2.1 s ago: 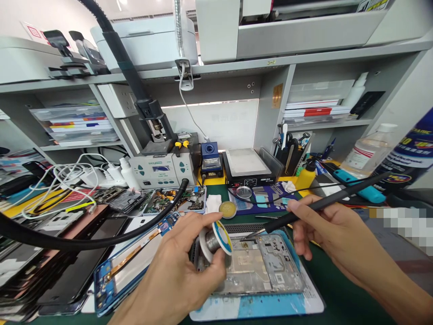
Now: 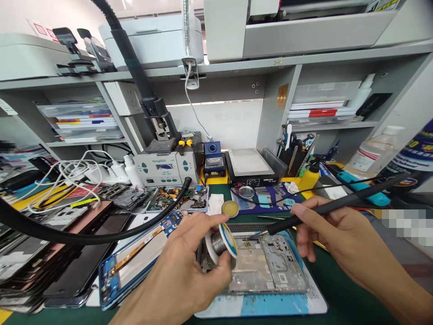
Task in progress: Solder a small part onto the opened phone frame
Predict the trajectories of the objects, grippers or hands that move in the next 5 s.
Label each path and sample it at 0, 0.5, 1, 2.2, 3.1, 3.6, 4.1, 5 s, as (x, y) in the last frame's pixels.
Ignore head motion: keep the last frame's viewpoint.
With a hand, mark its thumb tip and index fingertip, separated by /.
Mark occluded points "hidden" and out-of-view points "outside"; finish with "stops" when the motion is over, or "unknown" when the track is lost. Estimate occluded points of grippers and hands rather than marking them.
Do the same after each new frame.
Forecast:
right hand: (292, 208)/(300, 223) (291, 206)/(298, 222) (291, 206)/(298, 223) (289, 212)/(299, 225) (291, 212)/(299, 222) (291, 211)/(298, 223) (292, 214)/(296, 220) (296, 216)/(293, 220)

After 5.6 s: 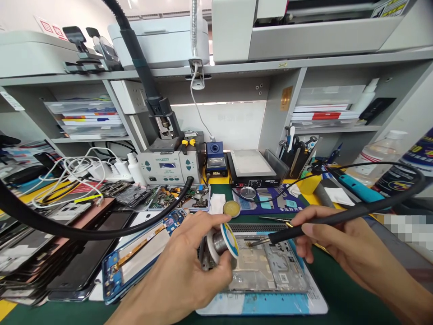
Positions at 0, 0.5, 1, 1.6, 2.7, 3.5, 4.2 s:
solder wire spool: (222, 244) (223, 245) (224, 243) (221, 239) (224, 215) (227, 219) (228, 220)
left hand: (221, 253)/(233, 221) (222, 254)/(234, 223) (222, 254)/(235, 223) (223, 249)/(232, 221) (231, 215)/(231, 211) (233, 221)/(236, 216) (234, 221)/(236, 220)

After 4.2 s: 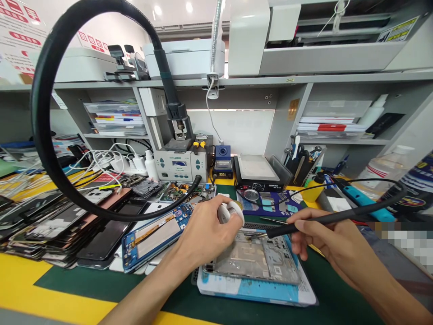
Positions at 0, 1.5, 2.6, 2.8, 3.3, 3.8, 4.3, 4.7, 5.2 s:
solder wire spool: (231, 214) (235, 217) (237, 218) (238, 219) (239, 219) (240, 219) (241, 220) (238, 217) (233, 211)
left hand: (236, 214)/(238, 214) (240, 219)/(243, 216) (242, 221)/(243, 216) (243, 220)/(244, 216) (243, 220)/(244, 216) (245, 222)/(246, 217) (247, 223)/(247, 213) (244, 219)/(245, 210) (240, 209)/(239, 203)
right hand: (293, 217)/(289, 223) (292, 217)/(289, 223) (293, 217)/(289, 224) (293, 217)/(288, 224) (292, 217)/(289, 224) (292, 217)/(290, 223) (293, 217)/(289, 225) (293, 217)/(291, 224) (292, 209)/(295, 230)

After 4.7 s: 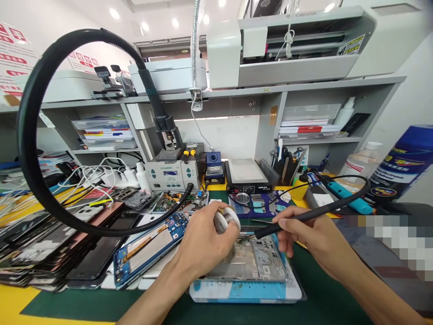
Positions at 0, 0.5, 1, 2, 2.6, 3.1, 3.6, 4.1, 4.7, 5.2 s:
solder wire spool: (227, 221) (221, 216) (220, 218) (216, 216) (216, 217) (211, 214) (210, 214) (209, 219) stops
left hand: (232, 223)/(233, 214) (227, 214)/(227, 208) (225, 217)/(226, 211) (221, 216)/(221, 209) (222, 216)/(221, 208) (217, 212)/(217, 205) (215, 213)/(214, 201) (213, 219)/(212, 204) (215, 222)/(214, 206) (216, 224)/(214, 208)
right hand: (275, 216)/(275, 224) (274, 209)/(279, 229) (271, 209)/(278, 231) (273, 207)/(277, 228) (272, 208)/(277, 228) (272, 211)/(277, 226) (275, 211)/(276, 223) (269, 214)/(269, 219) (274, 211)/(275, 223) (275, 211)/(276, 223)

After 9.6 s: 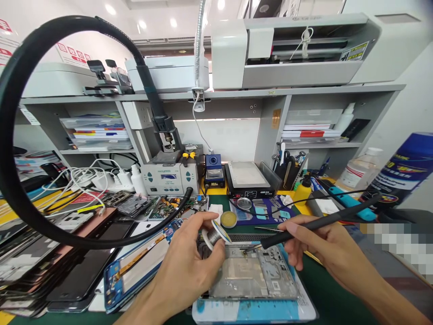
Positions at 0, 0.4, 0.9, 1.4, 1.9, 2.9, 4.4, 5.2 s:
right hand: (287, 223)/(280, 228) (285, 221)/(281, 233) (282, 215)/(281, 232) (280, 213)/(280, 229) (279, 213)/(280, 228) (282, 217)/(283, 233) (284, 223)/(284, 233) (285, 224)/(284, 232)

